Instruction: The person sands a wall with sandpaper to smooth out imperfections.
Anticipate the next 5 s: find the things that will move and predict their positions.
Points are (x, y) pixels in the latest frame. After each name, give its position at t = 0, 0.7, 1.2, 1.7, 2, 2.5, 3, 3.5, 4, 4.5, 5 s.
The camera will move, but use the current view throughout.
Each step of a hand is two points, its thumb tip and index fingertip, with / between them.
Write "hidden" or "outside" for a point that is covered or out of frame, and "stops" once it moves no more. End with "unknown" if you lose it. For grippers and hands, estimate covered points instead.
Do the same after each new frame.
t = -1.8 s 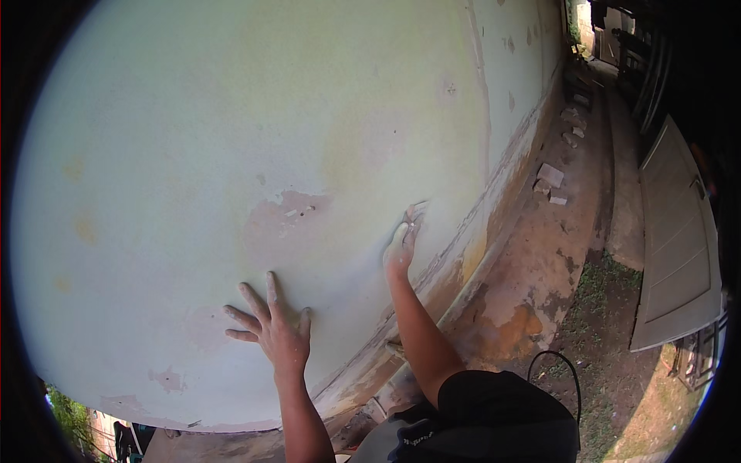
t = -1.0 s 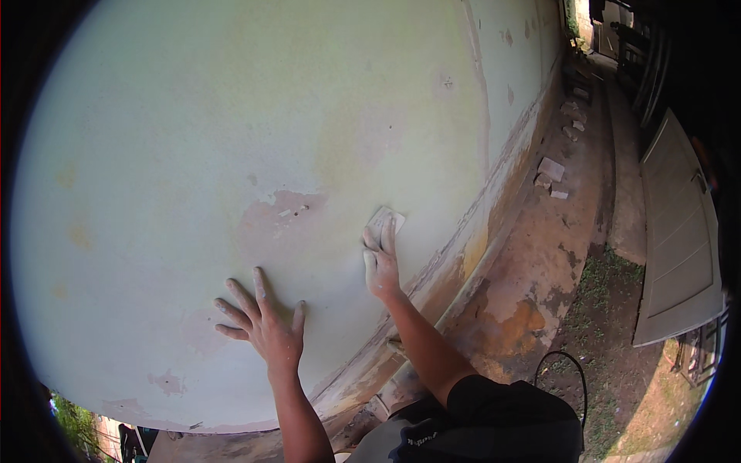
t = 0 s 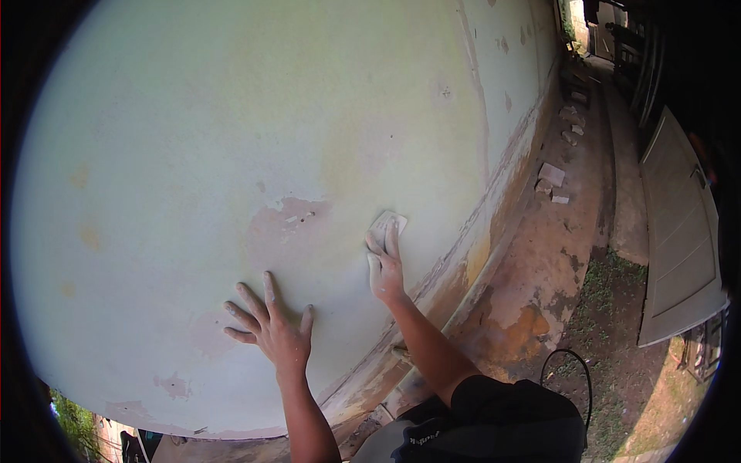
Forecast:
sandpaper sheet: (388, 228) (406, 225) (407, 208) (386, 217) (395, 202) (425, 201) (439, 214) (401, 206) (392, 213) (418, 204) (444, 208)
right hand: (370, 253)/(367, 235) (380, 247)/(383, 229) (388, 218)/(402, 200) (368, 237)/(369, 213) (383, 222)/(386, 200) (408, 211)/(412, 195) (420, 221)/(420, 209) (387, 215)/(404, 195) (378, 233)/(385, 208) (402, 221)/(407, 203) (434, 214)/(440, 203)

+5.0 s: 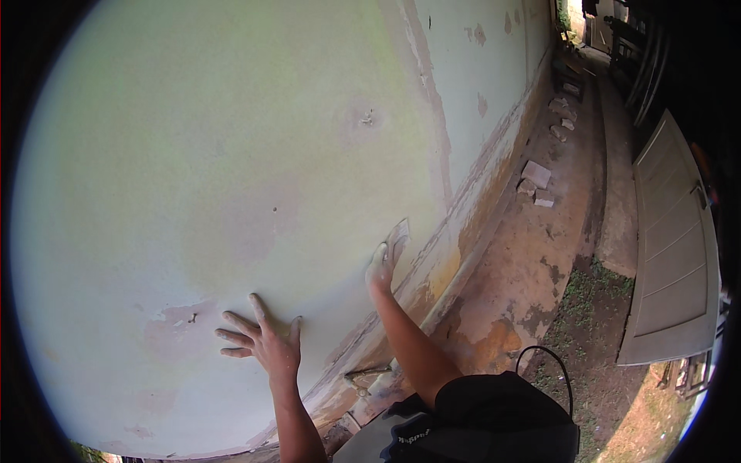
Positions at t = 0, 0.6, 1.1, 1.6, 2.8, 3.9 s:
sandpaper sheet: (397, 237) (384, 233) (241, 186) (66, 135) (38, 153) hidden
left hand: (299, 321)/(251, 294) (298, 318)/(254, 288) (235, 355)/(216, 343) (210, 342)/(149, 340) (181, 347)/(123, 343) (178, 365)/(103, 346)
right hand: (383, 245)/(394, 230) (370, 245)/(378, 226) (242, 232)/(224, 202) (99, 179)/(61, 185) (70, 184)/(46, 200) unknown

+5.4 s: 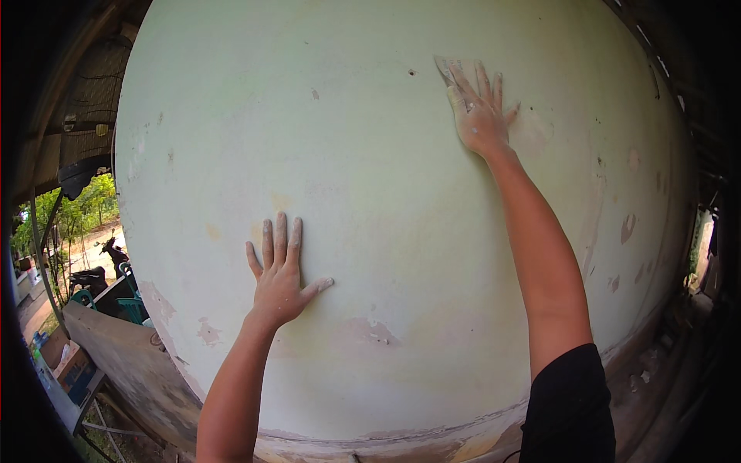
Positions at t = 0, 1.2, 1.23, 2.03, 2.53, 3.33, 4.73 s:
sandpaper sheet: (449, 79) (376, 197) (376, 201) (426, 176) (470, 101) (440, 125) (392, 183)
right hand: (441, 102)/(440, 75) (401, 233)/(366, 233) (402, 238)/(367, 238) (440, 214)/(409, 197) (463, 125)/(459, 96) (449, 155)/(434, 132) (402, 201)/(387, 181)

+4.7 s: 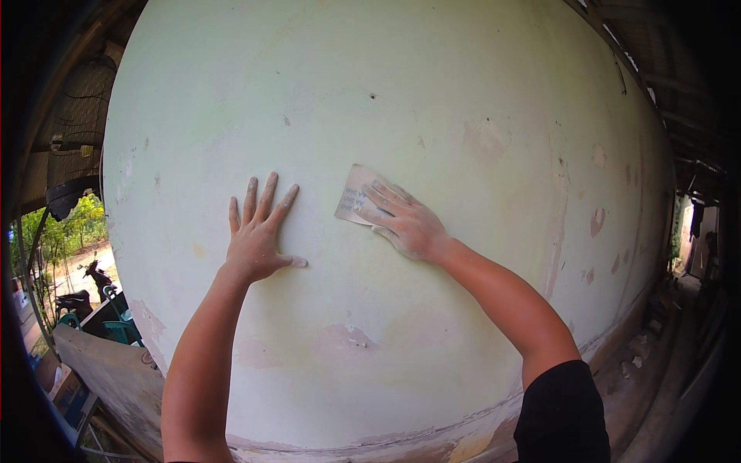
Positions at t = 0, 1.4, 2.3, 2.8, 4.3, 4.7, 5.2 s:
sandpaper sheet: (367, 198) (423, 144) (465, 126) (397, 146) (347, 121) (395, 91) (382, 98)
right hand: (377, 214)/(362, 196) (427, 173)/(419, 152) (454, 153)/(454, 134) (395, 182)/(387, 161) (354, 152)/(340, 134) (390, 114)/(385, 91) (385, 136)/(371, 119)

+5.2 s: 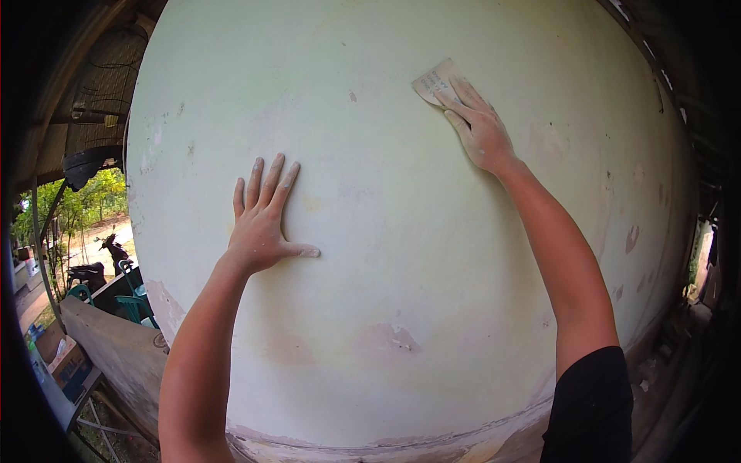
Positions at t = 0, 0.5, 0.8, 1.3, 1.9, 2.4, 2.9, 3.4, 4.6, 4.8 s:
sandpaper sheet: (441, 88) (404, 124) (349, 188) (367, 164) (367, 191) (376, 143) (407, 104) (396, 121) (401, 150) (402, 151)
right hand: (442, 128)/(428, 108) (420, 154)/(402, 134) (365, 220)/(343, 205) (383, 200)/(366, 182) (389, 207)/(370, 190) (388, 183)/(377, 162) (404, 135)/(404, 111) (388, 154)/(393, 129) (395, 182)/(397, 158) (395, 183)/(398, 159)

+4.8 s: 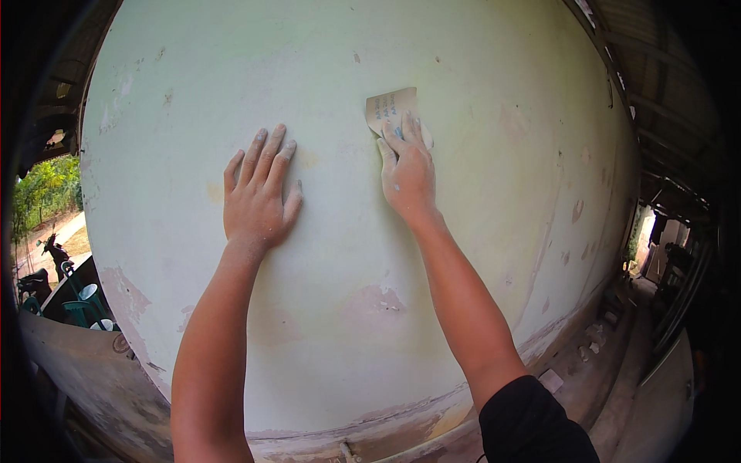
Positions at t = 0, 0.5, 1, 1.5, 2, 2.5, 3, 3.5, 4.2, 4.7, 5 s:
sandpaper sheet: (394, 116) (400, 88) (398, 183) (422, 82) (452, 100) (409, 119) (405, 140) (354, 164) (334, 185) (336, 164) (248, 212)
left hand: (284, 188)/(289, 142) (283, 188)/(285, 146) (284, 191)/(286, 149) (284, 190)/(287, 149) (285, 190)/(289, 149) (282, 191)/(283, 153) (279, 193)/(281, 156) (283, 194)/(284, 157) (329, 224)/(331, 150) (339, 183)/(350, 146) (246, 240)/(254, 193)
right hand: (385, 146)/(388, 123) (385, 111)/(394, 94) (392, 221)/(388, 195) (413, 102)/(417, 75) (444, 122)/(441, 97) (411, 154)/(401, 126) (400, 180)/(400, 149) (363, 200)/(352, 171) (353, 208)/(340, 187) (353, 187)/(358, 152) (367, 165)/(371, 127)

